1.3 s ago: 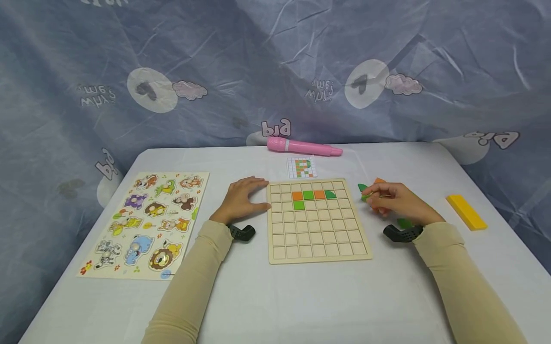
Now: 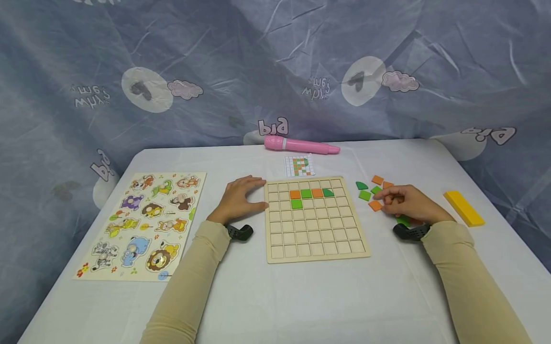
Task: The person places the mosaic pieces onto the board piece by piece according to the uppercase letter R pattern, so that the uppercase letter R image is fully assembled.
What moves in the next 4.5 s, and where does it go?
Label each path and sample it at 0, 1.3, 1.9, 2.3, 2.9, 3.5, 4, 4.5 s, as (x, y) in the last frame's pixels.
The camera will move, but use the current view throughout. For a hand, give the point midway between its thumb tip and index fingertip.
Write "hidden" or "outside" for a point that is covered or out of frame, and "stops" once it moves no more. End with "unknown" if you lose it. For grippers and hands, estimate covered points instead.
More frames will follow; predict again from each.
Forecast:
orange square tile: (375, 205) (361, 203) (327, 204) (311, 208) (300, 213) stops
right hand: (385, 204) (372, 204) (337, 205) (321, 209) (310, 214) (307, 215) (308, 214) (324, 205)

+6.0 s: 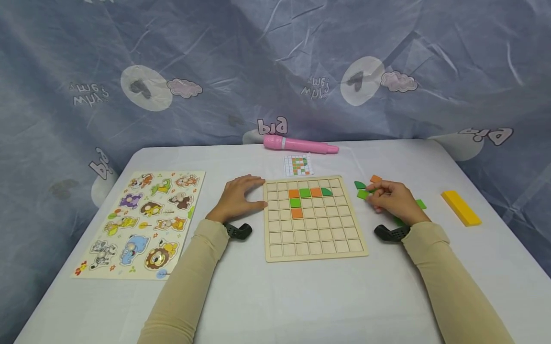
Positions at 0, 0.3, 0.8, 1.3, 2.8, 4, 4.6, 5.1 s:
light green square tile: (362, 194) (363, 194) (362, 192) (347, 198) (309, 212) stops
right hand: (373, 194) (372, 196) (372, 194) (356, 201) (317, 213) (350, 204) (411, 213) (428, 216)

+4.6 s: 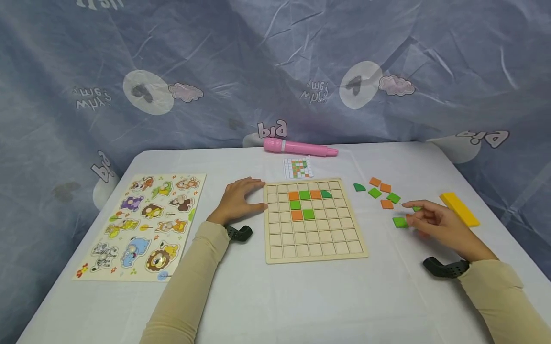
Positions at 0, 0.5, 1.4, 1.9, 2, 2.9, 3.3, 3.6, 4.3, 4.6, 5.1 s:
orange square tile: (413, 219) (413, 219) (413, 219) (415, 219) (415, 218) (356, 206) (338, 205) (330, 207) (321, 213) stops
right hand: (410, 214) (426, 217) (426, 222) (427, 221) (426, 220) (368, 207) (348, 207) (340, 208) (331, 214) stops

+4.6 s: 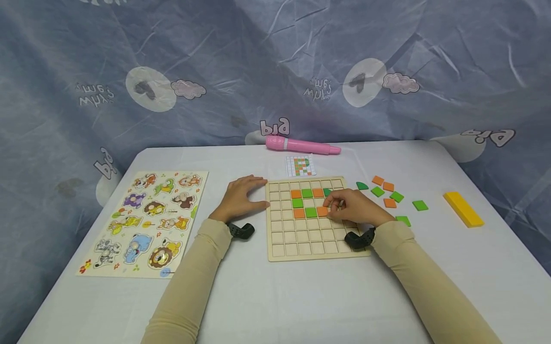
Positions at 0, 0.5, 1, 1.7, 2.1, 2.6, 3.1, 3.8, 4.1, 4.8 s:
dark green quarter-circle tile: (362, 185) (362, 185) (362, 185) (361, 185) (362, 185) (361, 188) (346, 200) (335, 212) (335, 215) (332, 209)
right hand: (333, 213) (335, 209) (355, 187) (371, 182) (369, 187) (369, 189) (355, 200) (343, 213) (342, 217) (339, 212)

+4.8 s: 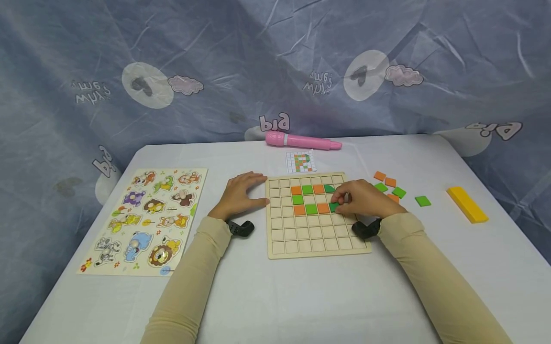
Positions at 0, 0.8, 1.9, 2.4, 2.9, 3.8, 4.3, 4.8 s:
light green square tile: hidden hidden (405, 217) (405, 217) (405, 218) (384, 210) (356, 197) (337, 197)
right hand: (340, 209) (344, 207) (413, 214) (416, 218) (419, 218) (397, 211) (368, 198) (348, 196)

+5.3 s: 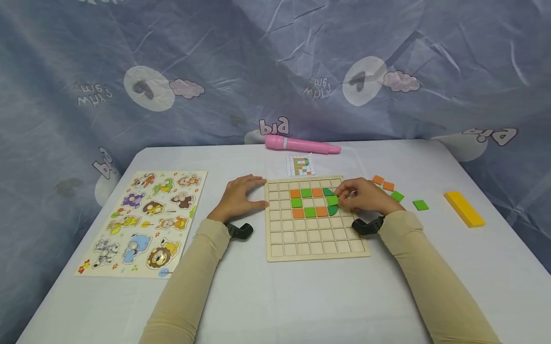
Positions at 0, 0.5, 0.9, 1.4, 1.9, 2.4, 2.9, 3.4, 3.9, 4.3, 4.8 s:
light green square tile: (420, 204) (420, 204) (420, 204) (420, 204) (421, 205) (421, 205) (421, 205) (418, 204) (411, 203) (392, 203) (358, 209)
right hand: (343, 200) (342, 201) (342, 200) (372, 192) (409, 199) (419, 200) (430, 205) (431, 206) (423, 206) (401, 205) (370, 210)

